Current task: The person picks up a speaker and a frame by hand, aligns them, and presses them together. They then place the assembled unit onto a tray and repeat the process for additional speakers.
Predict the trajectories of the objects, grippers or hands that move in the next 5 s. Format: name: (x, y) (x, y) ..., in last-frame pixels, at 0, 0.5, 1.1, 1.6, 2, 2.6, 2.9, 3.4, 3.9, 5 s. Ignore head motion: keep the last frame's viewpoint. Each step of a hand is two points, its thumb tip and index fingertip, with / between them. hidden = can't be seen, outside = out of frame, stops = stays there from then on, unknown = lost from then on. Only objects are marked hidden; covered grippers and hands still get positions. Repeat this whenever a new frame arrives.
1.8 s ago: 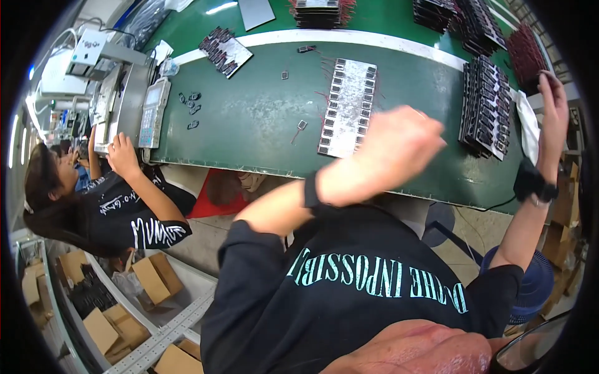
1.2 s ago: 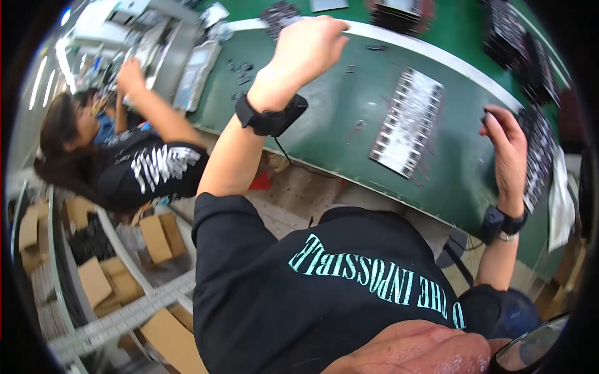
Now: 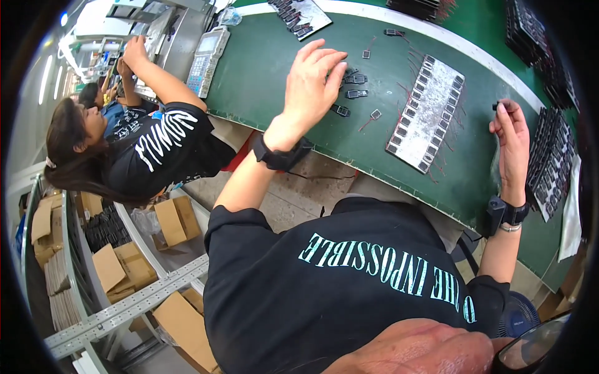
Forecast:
small black pad: (495, 107) (480, 103) (464, 77) (500, 85) (481, 86) (470, 89) (470, 90) (465, 97) (470, 98) (527, 92)
black speaker frame: hidden (384, 68) (459, 73) (470, 124) (479, 118) (479, 118) (479, 118) hidden hidden hidden
left hand: (350, 75)/(347, 58) (381, 75)/(389, 63) (450, 69)/(455, 67) (468, 108)/(466, 105) (467, 86)/(468, 81) (462, 91)/(461, 85) (461, 89)/(461, 85) (461, 82)/(455, 83) (462, 88)/(466, 85) (477, 153)/(477, 150)
right hand: (500, 109)/(495, 102) (486, 106)/(481, 98) (470, 81)/(468, 73) (504, 91)/(499, 80) (489, 93)/(485, 81) (477, 96)/(474, 85) (476, 95)/(473, 86) (472, 99)/(467, 89) (476, 99)/(478, 90) (530, 105)/(527, 90)

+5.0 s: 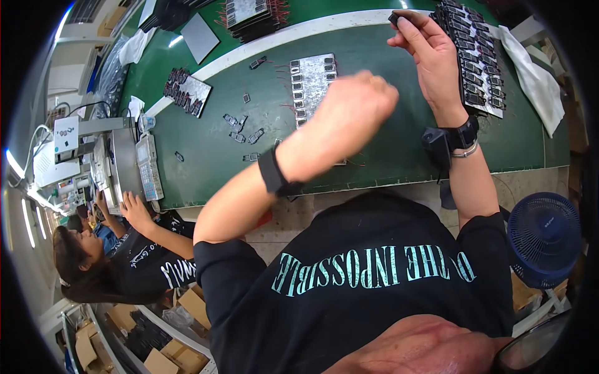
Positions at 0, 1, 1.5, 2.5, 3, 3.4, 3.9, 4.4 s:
small black pad: (394, 18) (329, 61) (328, 67) (326, 69) (326, 70) (330, 73) stops
black speaker frame: hidden (323, 62) (325, 67) (323, 70) (321, 70) stops
left hand: (382, 114)/(381, 111) (311, 65)/(315, 65) (313, 71)/(317, 71) (315, 73)/(319, 73) (314, 74)/(318, 74) (319, 76)/(321, 74) stops
right hand: (405, 27)/(394, 16) (339, 63)/(334, 56) (335, 66)/(333, 63) (334, 70)/(329, 64) (334, 69)/(331, 65) (335, 70)/(330, 66) stops

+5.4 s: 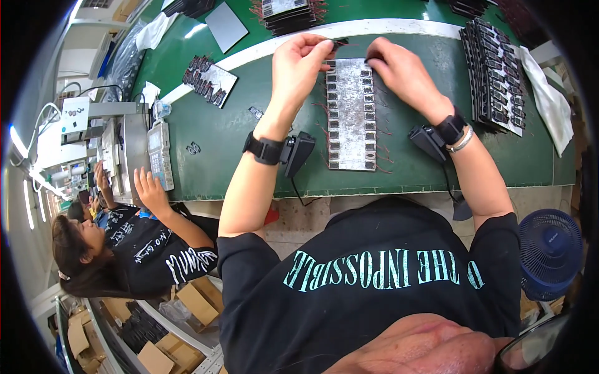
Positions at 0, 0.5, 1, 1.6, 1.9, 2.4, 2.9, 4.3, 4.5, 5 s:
small black pad: (368, 62) (397, 48) (399, 55) (392, 60) (395, 59) (390, 73) (371, 71) (373, 84) (368, 78) (366, 77)
black speaker frame: (337, 43) (363, 61) stops
black speaker frame: (281, 133) (281, 133) (281, 133) (281, 133) (281, 133) (296, 126) (366, 70) (368, 82) (363, 76) (361, 75)
left hand: (328, 43)/(329, 42) (354, 58)/(350, 50) (262, 69)/(256, 70) (279, 91)/(273, 92) (271, 95)/(267, 92) (291, 128)/(292, 122) (360, 76)/(361, 64) (363, 87)/(367, 74) (359, 82)/(363, 70) (355, 78)/(361, 69)
right hand: (375, 58)/(375, 48) (405, 49)/(396, 41) (404, 54)/(395, 50) (399, 60)/(388, 54) (400, 61)/(390, 55) (399, 72)/(388, 62) (377, 73)/(373, 67) (379, 84)/(375, 78) (377, 83)/(373, 76) (377, 80)/(372, 72)

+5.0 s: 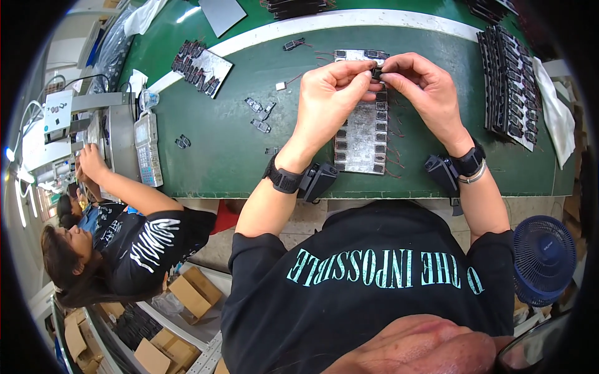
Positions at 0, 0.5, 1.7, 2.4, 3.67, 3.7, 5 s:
small black pad: (379, 74) (375, 75) (376, 76) (389, 61) (438, 34) (435, 35) (405, 70)
black speaker frame: (272, 151) (272, 151) (272, 151) (272, 151) hidden hidden (292, 158)
left hand: (368, 74)/(374, 65) (365, 72)/(367, 66) (368, 76)/(369, 71) (352, 62)/(351, 59) (365, 64)/(361, 59) (366, 64)/(361, 59) (290, 157)/(293, 145)
right hand: (390, 78)/(386, 69) (389, 79)/(387, 71) (385, 77)/(383, 70) (391, 72)/(385, 61) (446, 38)/(440, 29) (443, 39)/(437, 30) (412, 76)/(402, 65)

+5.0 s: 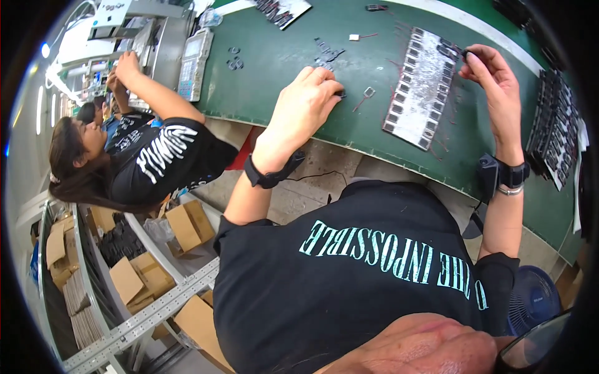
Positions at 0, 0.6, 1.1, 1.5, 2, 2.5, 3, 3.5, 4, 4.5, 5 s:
small black pad: (465, 53) (457, 58) (458, 64) (456, 65) (446, 52) (448, 51) (458, 48) (469, 44) (479, 41) (473, 46) (461, 43)
black speaker frame: (339, 93) (457, 49) (459, 60) (458, 62) (445, 46) (448, 45) (401, 8) (425, 30) (444, 60) (441, 54) (436, 50)
left hand: (336, 96)/(342, 86) (446, 44)/(448, 41) (449, 57)/(452, 56) (449, 60)/(452, 58) (438, 44)/(441, 45) (440, 45)/(442, 44) (387, 7)/(388, 3) (417, 25)/(415, 22) (435, 56)/(433, 50) (424, 55)/(419, 47) (324, 49)/(323, 45)
right hand: (471, 59)/(464, 48) (462, 67)/(460, 58) (467, 71)/(466, 65) (463, 71)/(460, 63) (452, 56)/(449, 45) (454, 54)/(451, 43) (447, 64)/(450, 55) (458, 62)/(461, 56) (484, 47)/(481, 38) (481, 52)/(476, 42) (469, 46)/(458, 38)

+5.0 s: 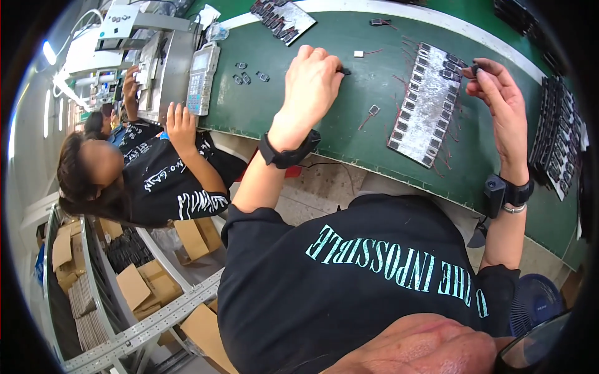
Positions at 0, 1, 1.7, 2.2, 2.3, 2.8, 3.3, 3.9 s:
small black pad: (475, 69) (463, 76) (459, 85) (457, 91) (457, 91) (459, 83) stops
black speaker frame: (343, 70) (450, 71) (454, 82) (453, 89) (453, 90) (455, 80) stops
left hand: (339, 72)/(338, 67) (450, 80)/(450, 65) (454, 94)/(459, 64) (453, 99)/(461, 65) (453, 98)/(461, 66) (452, 83)/(454, 73) (450, 83)/(451, 77) unknown
right hand: (482, 74)/(472, 63) (471, 84)/(469, 70) (466, 90)/(462, 80) (463, 96)/(461, 87) (463, 96)/(460, 88) (468, 90)/(463, 80) (465, 88)/(462, 76) (464, 90)/(461, 84)

